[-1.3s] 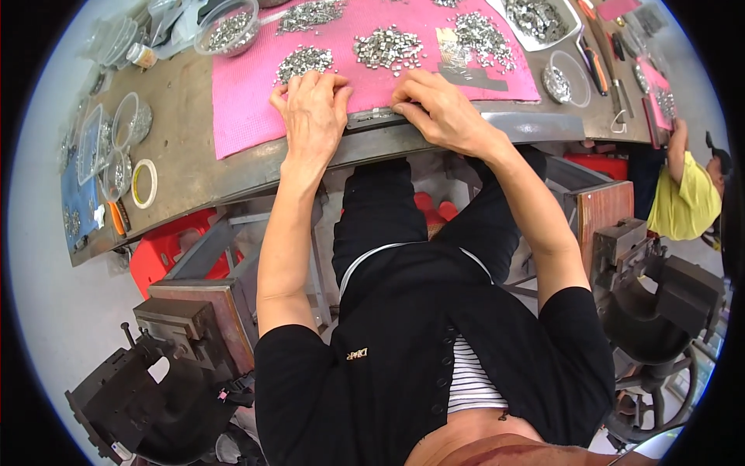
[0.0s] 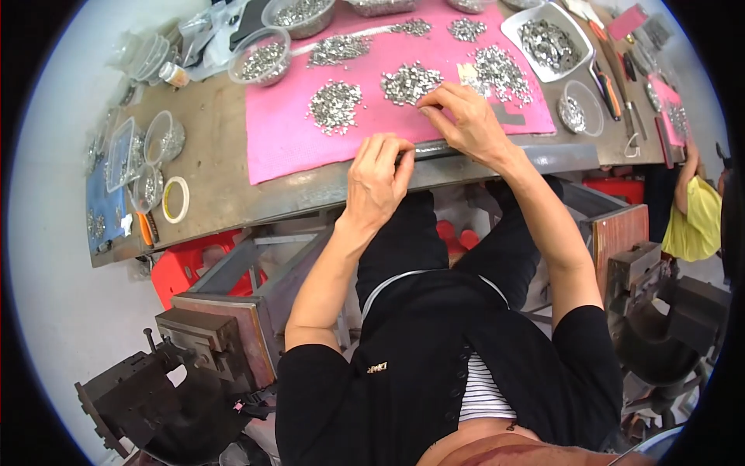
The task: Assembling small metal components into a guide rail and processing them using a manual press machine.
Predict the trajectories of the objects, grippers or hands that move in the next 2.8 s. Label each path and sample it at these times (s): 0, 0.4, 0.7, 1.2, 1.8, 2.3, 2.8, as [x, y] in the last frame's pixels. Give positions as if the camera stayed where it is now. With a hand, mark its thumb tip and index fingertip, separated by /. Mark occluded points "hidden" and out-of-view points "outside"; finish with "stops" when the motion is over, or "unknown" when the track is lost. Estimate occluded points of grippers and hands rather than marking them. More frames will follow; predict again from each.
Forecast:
small silver metal piece: hidden hidden [342, 57] [422, 132] [417, 145] hidden hidden
small silver metal piece: hidden hidden [335, 60] [386, 119] [385, 125] [417, 142] hidden
left hand: [407, 155]/[405, 148] [359, 106]/[359, 98] [336, 65]/[337, 58] [380, 118]/[379, 114] [381, 127]/[380, 123] [411, 144]/[409, 138] [422, 148]/[420, 143]
right hand: [425, 110]/[423, 103] [352, 62]/[353, 62] [347, 62]/[349, 61] [429, 132]/[429, 126] [421, 148]/[424, 140] [454, 127]/[451, 120] [519, 114]/[518, 96]

